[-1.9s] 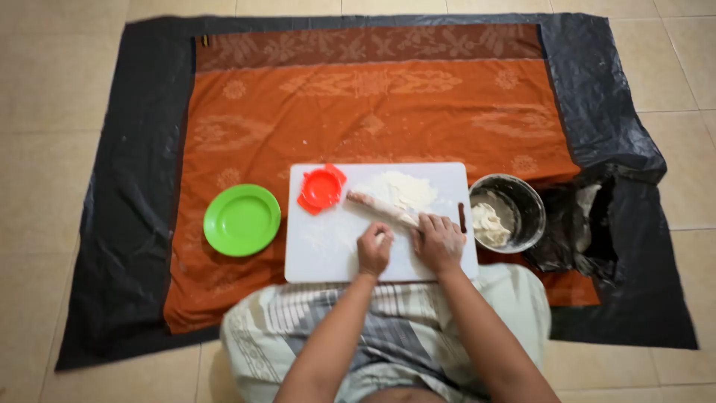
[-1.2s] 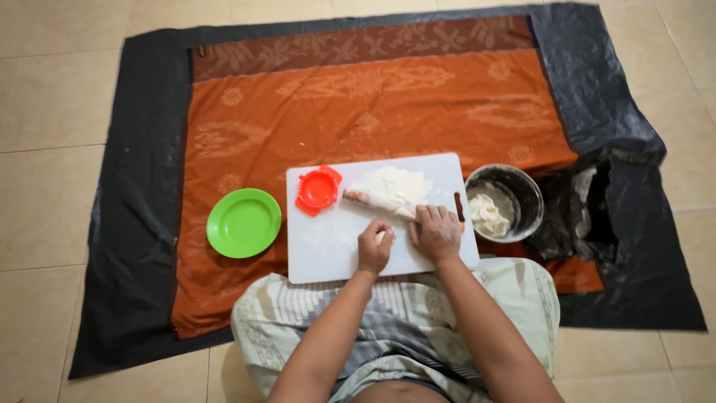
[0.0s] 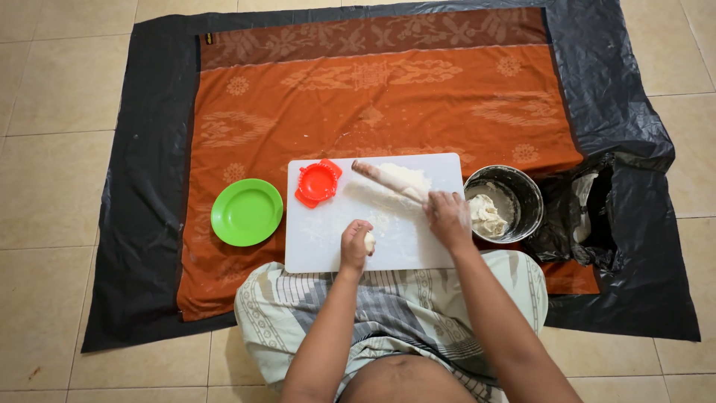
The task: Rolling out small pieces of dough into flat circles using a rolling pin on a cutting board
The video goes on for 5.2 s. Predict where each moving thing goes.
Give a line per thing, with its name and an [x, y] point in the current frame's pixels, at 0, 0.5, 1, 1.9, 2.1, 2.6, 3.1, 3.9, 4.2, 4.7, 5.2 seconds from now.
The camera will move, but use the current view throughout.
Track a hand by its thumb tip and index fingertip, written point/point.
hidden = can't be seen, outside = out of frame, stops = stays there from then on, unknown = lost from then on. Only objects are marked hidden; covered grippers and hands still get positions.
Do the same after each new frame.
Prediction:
small white dough ball: [369, 242] [362, 239] [387, 239] [368, 238] [376, 241] [426, 236] [378, 234] [425, 244] [390, 243] [380, 247] hidden
left hand: [369, 226]/[372, 229] [359, 223]/[364, 225] [382, 218]/[388, 221] [366, 219]/[373, 228] [366, 214]/[383, 226] [385, 228]/[392, 227] [378, 216]/[383, 225] [373, 236]/[380, 232] [397, 247]/[391, 230] [373, 224]/[388, 240] [383, 238]/[391, 233]
right hand: [425, 206]/[428, 195] [425, 203]/[437, 185] [390, 232]/[382, 231] [396, 247]/[381, 236] [393, 249]/[384, 229] [429, 210]/[422, 244] [399, 240]/[385, 235] [409, 225]/[411, 252] [407, 242]/[396, 226] [392, 260]/[384, 236] [413, 230]/[415, 263]

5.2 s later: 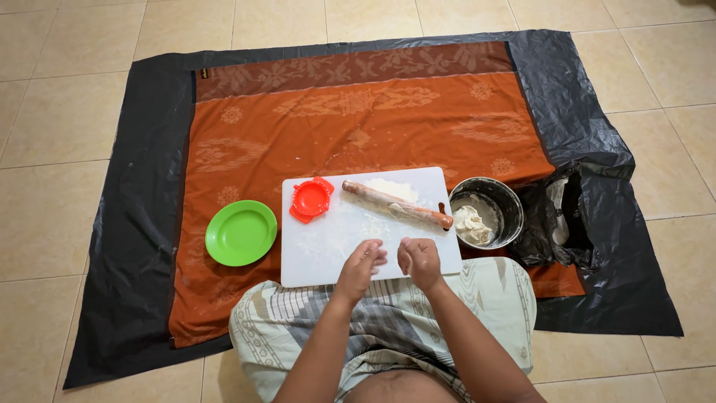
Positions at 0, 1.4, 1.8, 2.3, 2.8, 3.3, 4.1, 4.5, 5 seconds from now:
small white dough ball: hidden hidden [410, 266] [381, 256] [375, 271] [391, 273] [418, 276] [400, 274] [377, 271]
left hand: [375, 246]/[382, 243] [363, 260]/[374, 240] [380, 272]/[389, 260] [380, 262]/[377, 244] [364, 247]/[382, 264] [373, 258]/[382, 249] [386, 264]/[389, 263] [397, 259]/[393, 246] [360, 242]/[383, 253]
right hand: [403, 237]/[407, 269] [393, 246]/[394, 250] [395, 252]/[402, 262] [398, 254]/[390, 243] [389, 288]/[379, 262] [389, 264]/[392, 264] [401, 260]/[405, 275] [413, 265]/[400, 248] [394, 307]/[383, 283]

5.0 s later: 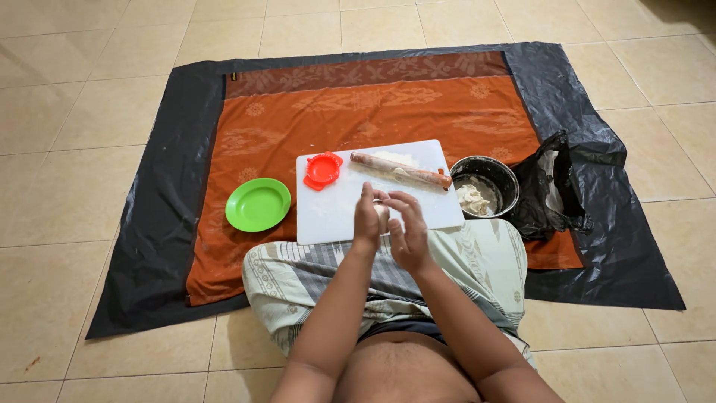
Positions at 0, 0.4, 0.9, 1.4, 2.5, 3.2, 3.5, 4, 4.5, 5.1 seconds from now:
small white dough ball: [379, 213] [379, 215] [379, 217] [378, 220] hidden hidden hidden [366, 210] [414, 214] [369, 208]
left hand: [365, 184]/[385, 198] [386, 196]/[394, 207] [378, 201]/[381, 202] [374, 190]/[380, 198] [363, 199]/[369, 199] [371, 192]/[387, 200] [382, 196]/[384, 196] [358, 184]/[376, 205] [388, 201]/[388, 203] [365, 193]/[369, 197]
right hand: [393, 218]/[384, 202] [389, 207]/[400, 218] [395, 204]/[379, 199] [384, 214]/[374, 207] [384, 210]/[379, 193] [380, 205]/[389, 211] [409, 187]/[403, 202] [389, 201]/[379, 196] [400, 197]/[402, 220] [391, 203]/[380, 200]

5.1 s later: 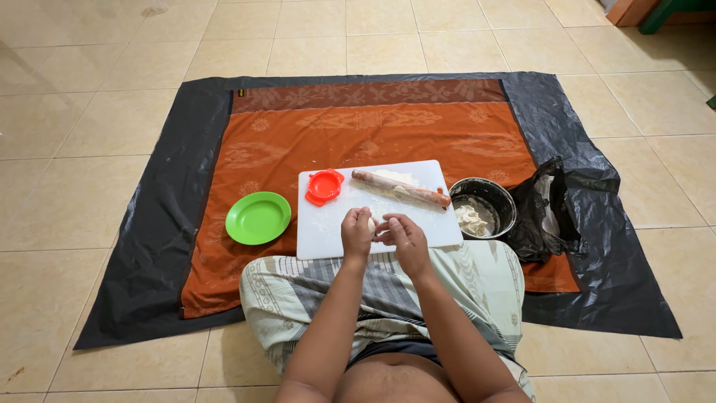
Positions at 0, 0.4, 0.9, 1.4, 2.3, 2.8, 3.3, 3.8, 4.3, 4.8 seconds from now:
small white dough ball: [370, 224] [381, 231] [411, 234] [387, 219] [381, 239] [403, 241] [364, 227] [384, 233] [403, 240] [365, 227]
left hand: [367, 209]/[371, 214] [372, 205]/[389, 212] [387, 209]/[391, 219] [391, 214]/[394, 209] [377, 207]/[376, 212] [369, 210]/[379, 216] [360, 211]/[366, 215] [370, 205]/[381, 212] [397, 219]/[394, 216] [372, 213]/[376, 226]
right hand: [393, 220]/[382, 217] [387, 226]/[377, 217] [393, 222]/[402, 235] [405, 218]/[389, 204] [390, 226]/[377, 233] [384, 229]/[391, 242] [379, 232]/[377, 222] [395, 223]/[392, 231] [409, 212]/[401, 227] [409, 223]/[390, 222]

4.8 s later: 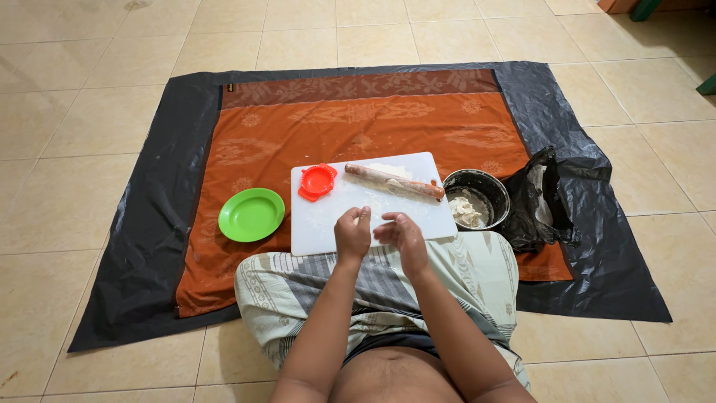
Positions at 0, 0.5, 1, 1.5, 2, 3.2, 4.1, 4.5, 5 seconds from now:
small white dough ball: [358, 222] [382, 228] [405, 233] [371, 240] hidden hidden [363, 215] [330, 210] [331, 207]
left hand: [366, 207]/[369, 220] [388, 210]/[399, 222] [387, 220]/[389, 221] [362, 220]/[377, 231] [371, 194]/[382, 203] [375, 190]/[387, 196] [360, 198]/[366, 209] [335, 201]/[337, 206] [338, 202]/[340, 204]
right hand: [403, 216]/[383, 216] [394, 219]/[384, 230] [411, 214]/[397, 231] [391, 230]/[384, 222] [379, 219]/[383, 220] [395, 204]/[387, 210] [413, 197]/[407, 199] [439, 193]/[446, 189] [439, 202]/[446, 198]

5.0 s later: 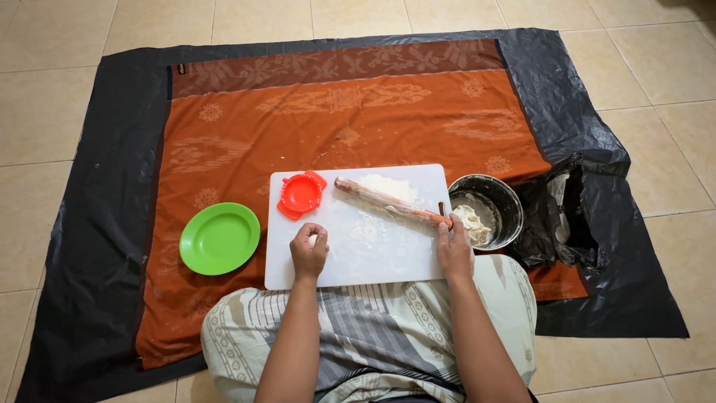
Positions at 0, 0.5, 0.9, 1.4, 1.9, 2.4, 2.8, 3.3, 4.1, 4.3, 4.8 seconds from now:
small white dough ball: [314, 240] [346, 243] [377, 253] [405, 248] [402, 253] [401, 244] [397, 237] [396, 235] [394, 236] [396, 239] [399, 244]
left hand: [322, 232]/[325, 234] [344, 233]/[347, 230] [364, 222]/[373, 228] [356, 244]/[355, 241] [360, 251]/[356, 249] [357, 242]/[353, 244] [349, 232]/[347, 237] [345, 225]/[341, 233] [349, 223]/[344, 230] [347, 226]/[345, 231] [353, 243]/[354, 243]
right hand: [444, 224]/[451, 216] [444, 218]/[451, 211] [396, 250]/[393, 231] [389, 238]/[397, 254] [385, 243]/[396, 257] [383, 238]/[394, 251] [378, 234]/[392, 243] [375, 230]/[389, 238] [375, 231]/[390, 239] [376, 234]/[391, 241] [381, 237]/[393, 248]

